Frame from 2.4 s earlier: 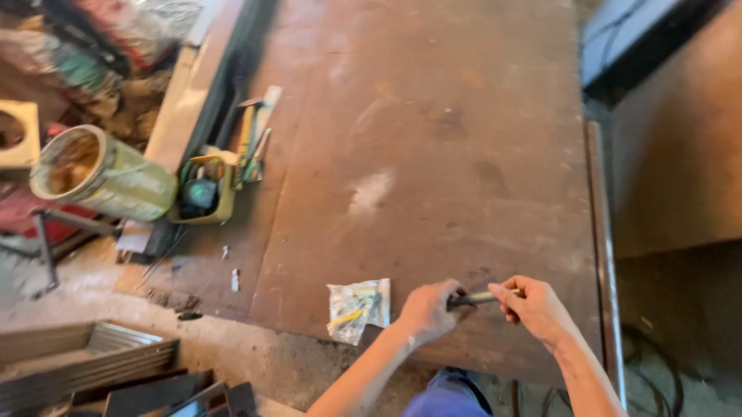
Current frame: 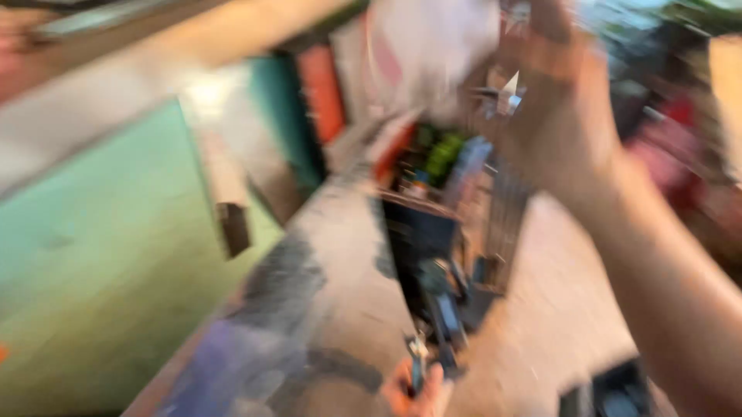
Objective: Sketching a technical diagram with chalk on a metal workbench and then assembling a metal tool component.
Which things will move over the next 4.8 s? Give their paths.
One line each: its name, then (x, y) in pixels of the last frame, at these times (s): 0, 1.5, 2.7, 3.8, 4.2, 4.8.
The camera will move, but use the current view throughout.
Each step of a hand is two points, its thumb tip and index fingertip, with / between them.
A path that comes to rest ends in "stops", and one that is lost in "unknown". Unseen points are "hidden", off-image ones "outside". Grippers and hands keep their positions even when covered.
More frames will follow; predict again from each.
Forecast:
metal tube with brass fitting: (417, 365) outside outside outside outside outside
left hand: (424, 399)/(420, 375) outside outside outside outside outside
right hand: (487, 112)/(485, 99) outside outside outside outside outside

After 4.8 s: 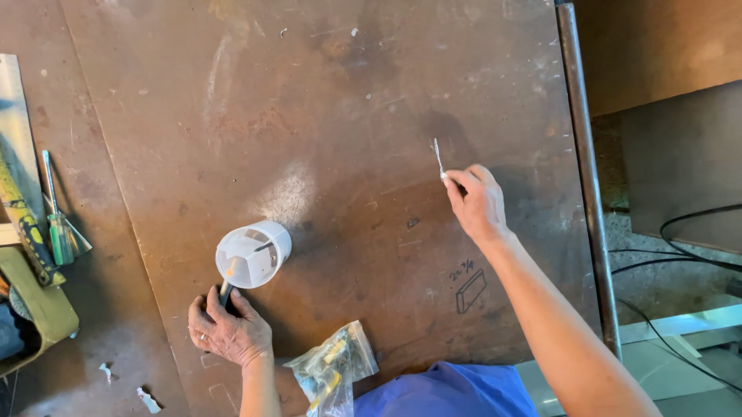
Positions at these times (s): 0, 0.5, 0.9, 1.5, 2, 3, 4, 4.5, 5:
small white chalk piece: (444, 176) (448, 191) (418, 205) (346, 228) (354, 229) (347, 229) (370, 226) (446, 157) (444, 138)
right hand: (447, 180)/(449, 174) (448, 195)/(452, 190) (416, 210)/(421, 207) (346, 232)/(349, 230) (355, 232)/(358, 229) (347, 232)/(351, 229) (374, 231)/(376, 224) (450, 158)/(456, 154) (447, 139)/(451, 137)

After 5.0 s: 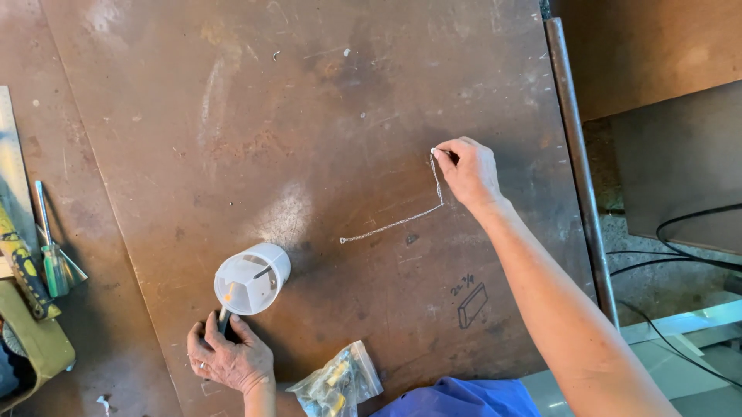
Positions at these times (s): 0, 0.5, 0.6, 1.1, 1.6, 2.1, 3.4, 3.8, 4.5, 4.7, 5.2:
small white chalk piece: (435, 151) (433, 148) (435, 147) (431, 150) (446, 136) (473, 113) (467, 244) (415, 229) (411, 223) (408, 228) (400, 238)
right hand: (438, 151)/(441, 149) (435, 148)/(439, 145) (437, 147)/(440, 143) (434, 149)/(437, 147) (449, 136)/(452, 134) (475, 116)/(479, 116) (467, 248)/(471, 245) (417, 232)/(421, 229) (410, 222)/(417, 224) (419, 250)/(427, 250) (399, 244)/(404, 243)

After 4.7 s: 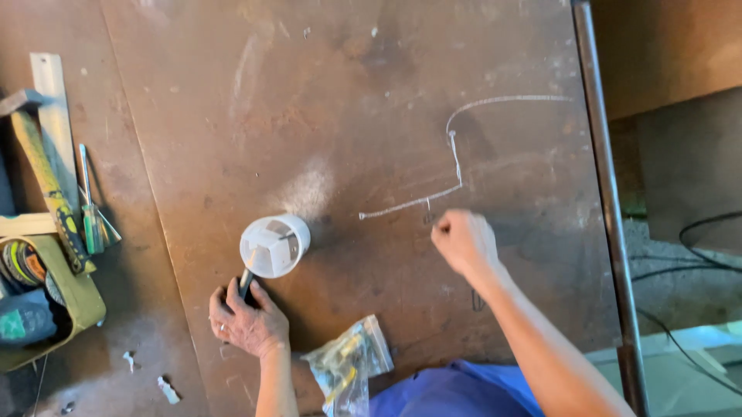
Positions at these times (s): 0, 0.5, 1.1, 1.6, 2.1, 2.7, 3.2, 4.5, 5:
metal tube with brass fitting: (245, 284) (246, 277) (246, 278) (245, 279) (245, 279) (249, 275) (249, 275) (236, 248) (242, 269)
small white chalk piece: (426, 202) (417, 213) (405, 203) (406, 202) (407, 204) (397, 214) hidden hidden hidden
left hand: (255, 280)/(231, 276) (256, 277)/(233, 274) (257, 278)/(234, 274) (256, 278)/(233, 275) (256, 277)/(234, 274) (258, 277)/(235, 275) (259, 278)/(235, 274) (248, 255)/(223, 251) unknown
right hand: (436, 227)/(443, 228) (416, 218)/(421, 218) (405, 208)/(412, 212) (406, 207)/(411, 210) (406, 206)/(412, 210) (396, 220)/(406, 223) (389, 218)/(397, 221) (419, 358)/(419, 355) unknown

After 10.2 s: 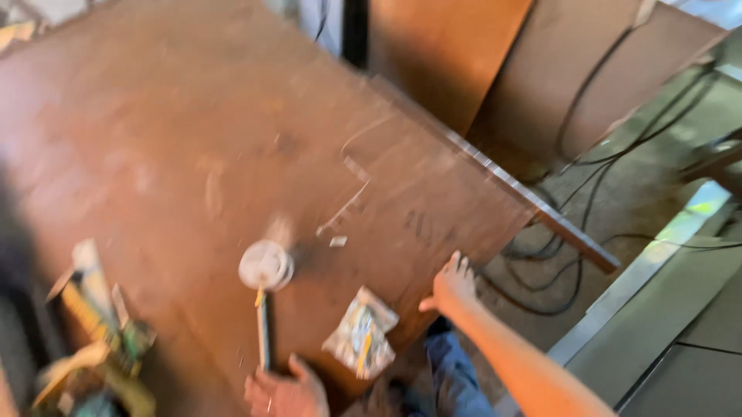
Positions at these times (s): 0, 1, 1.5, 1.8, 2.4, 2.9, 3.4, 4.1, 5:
right hand: (421, 309)/(453, 262) (425, 308)/(453, 262) (424, 307)/(452, 257) (423, 310)/(451, 261) (427, 289)/(444, 259) (336, 308)/(326, 299) (298, 320)/(291, 306) (352, 266)/(354, 238) (329, 274)/(331, 234)

